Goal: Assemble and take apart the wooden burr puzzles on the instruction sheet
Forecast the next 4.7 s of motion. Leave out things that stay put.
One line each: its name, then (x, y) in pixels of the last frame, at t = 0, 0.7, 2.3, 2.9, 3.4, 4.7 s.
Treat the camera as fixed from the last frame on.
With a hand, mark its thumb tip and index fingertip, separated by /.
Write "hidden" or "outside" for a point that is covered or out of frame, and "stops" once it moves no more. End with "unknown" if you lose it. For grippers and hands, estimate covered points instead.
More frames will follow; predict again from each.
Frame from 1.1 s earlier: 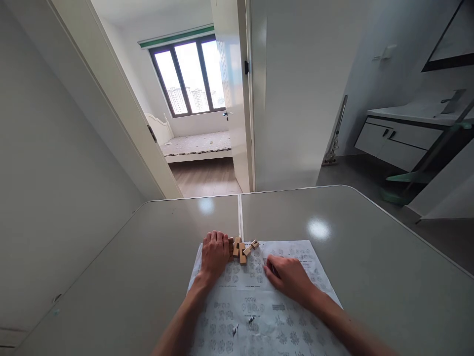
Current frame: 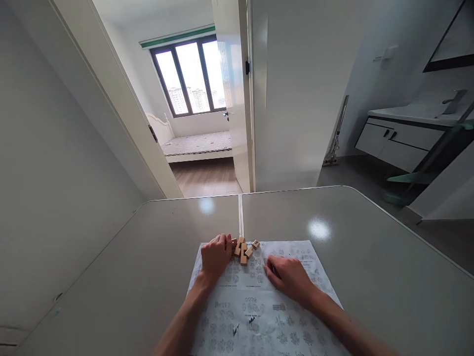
flat wooden puzzle piece with cross-shaped slot: hidden hidden (254, 292) (260, 262) (274, 241) (281, 239)
flat wooden puzzle piece with side notch: hidden hidden hidden (245, 250) (261, 259) (264, 256)
flat slotted wooden puzzle piece: hidden hidden hidden hidden (254, 272) (276, 261)
right hand: (248, 262)/(251, 269) (248, 262)/(251, 270) (239, 284)/(248, 295) (251, 253)/(251, 265) (261, 238)/(256, 242) (266, 234)/(261, 240)

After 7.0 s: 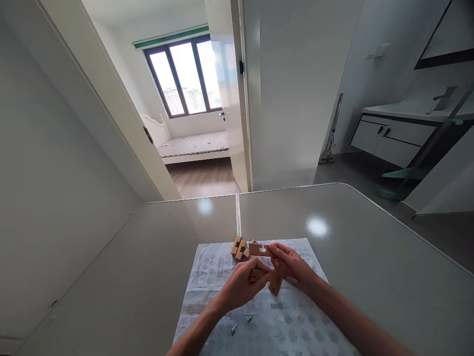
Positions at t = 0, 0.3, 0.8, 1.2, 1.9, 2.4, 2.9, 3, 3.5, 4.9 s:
flat wooden puzzle piece with cross-shaped slot: (262, 250) (261, 252) (261, 253) (267, 248) (270, 249) (268, 254) (274, 240) (273, 240) (273, 240) (269, 244)
flat wooden puzzle piece with side notch: (261, 275) (260, 275) (261, 276) (265, 273) (263, 270) (256, 265) (249, 260) (246, 259) (240, 254) (252, 257)
flat slotted wooden puzzle piece: (278, 279) (277, 279) (276, 281) (277, 278) (272, 277) (268, 280) (259, 270) (258, 269) (254, 262) (252, 258)
left hand: (251, 270)/(247, 271) (251, 270)/(247, 272) (251, 271)/(248, 275) (246, 262)/(247, 268) (233, 250)/(256, 258) unknown
right hand: (251, 241)/(247, 249) (251, 241)/(247, 249) (251, 242)/(247, 251) (254, 239)/(251, 251) (257, 240)/(251, 252) (255, 242)/(249, 253) (258, 233)/(257, 243) (258, 233)/(257, 243) (258, 233)/(257, 242) (256, 237)/(253, 245)

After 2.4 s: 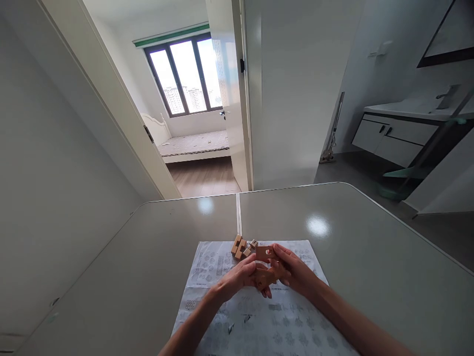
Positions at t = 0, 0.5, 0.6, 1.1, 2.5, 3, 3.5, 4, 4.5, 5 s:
flat wooden puzzle piece with cross-shaped slot: (267, 253) (274, 240) (273, 239) (273, 239) (269, 243) (269, 251) (270, 248) (268, 248) stops
flat wooden puzzle piece with side notch: (255, 264) (248, 260) (246, 258) (240, 253) (252, 256) (249, 247) stops
flat slotted wooden puzzle piece: (267, 279) (259, 270) (257, 269) (254, 262) (252, 257) (255, 255) (255, 256) (255, 258) (254, 260) (255, 263)
right hand: (255, 241)/(249, 252) (258, 233)/(257, 243) (258, 233)/(257, 242) (258, 233)/(257, 242) (256, 236)/(253, 244) (253, 241)/(247, 245) (254, 240)/(248, 242) (253, 241)/(248, 244) (253, 241)/(243, 240) (253, 240)/(244, 240)

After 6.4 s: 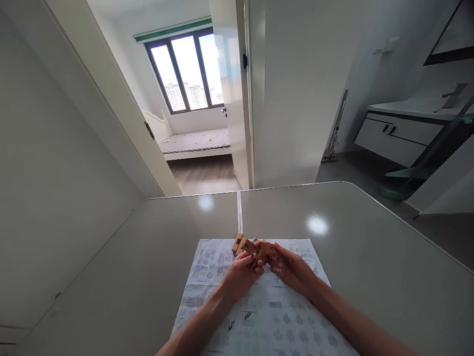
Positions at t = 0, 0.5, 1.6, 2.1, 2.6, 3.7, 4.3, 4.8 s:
flat wooden puzzle piece with cross-shaped slot: (268, 249) (272, 244) (290, 255) (289, 254) (295, 247) (288, 238) (278, 250) (277, 251)
flat wooden puzzle piece with side notch: (250, 248) (251, 248) (269, 261) (269, 261) (272, 269) (277, 268) (280, 272) (280, 272)
flat slotted wooden puzzle piece: (256, 260) (258, 258) (272, 270) (273, 268) (278, 263) (270, 264) (271, 272) (271, 272)
left hand: (237, 250)/(239, 245) (238, 250)/(241, 242) (254, 281)/(264, 258) (257, 280)/(261, 250) (256, 269)/(261, 264) (243, 251)/(246, 260) (246, 254)/(248, 262) (246, 254)/(248, 262)
right hand: (253, 239)/(246, 242) (257, 235)/(254, 244) (272, 236)/(270, 252) (271, 241)/(273, 257) (278, 230)/(279, 246) (269, 227)/(268, 234) (261, 236)/(256, 239) (261, 238)/(255, 239)

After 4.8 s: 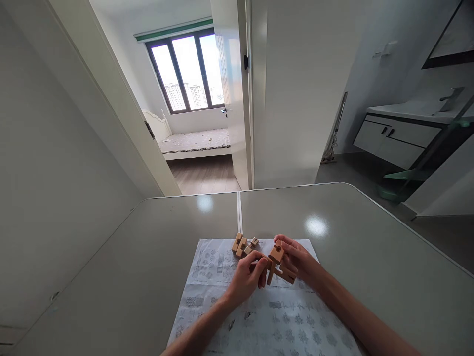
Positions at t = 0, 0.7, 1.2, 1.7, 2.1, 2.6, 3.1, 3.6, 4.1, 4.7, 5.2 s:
flat wooden puzzle piece with cross-shaped slot: (278, 251) (279, 253) (281, 254) (281, 255) (281, 255) (278, 258) (275, 263) (274, 264) (272, 265) (272, 263) (269, 260)
left hand: (246, 254)/(249, 262) (247, 254)/(248, 263) (248, 255)/(249, 264) (248, 255)/(249, 264) (248, 255)/(249, 265) (248, 254)/(249, 264) (246, 254)/(248, 259) (246, 253)/(246, 260) (244, 250)/(248, 256) (251, 259)/(253, 251) (253, 262)/(251, 244)
right hand: (261, 237)/(255, 239) (259, 238)/(254, 239) (259, 239)/(255, 240) (258, 239)/(255, 241) (258, 240)/(255, 242) (256, 242)/(253, 244) stops

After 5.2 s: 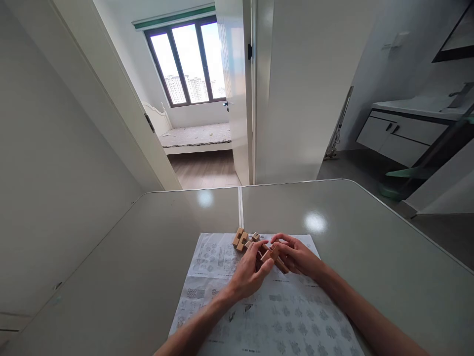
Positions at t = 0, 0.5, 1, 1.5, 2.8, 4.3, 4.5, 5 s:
flat wooden puzzle piece with side notch: (280, 264) (277, 265) (275, 264) (277, 264) (277, 265) (273, 269) stops
left hand: (253, 257)/(251, 239) (262, 275)/(252, 240) (260, 270)/(251, 240) (257, 272)/(250, 238) (263, 278)/(255, 242) (250, 253)/(248, 237) (247, 249)/(249, 237) (245, 254)/(247, 239)

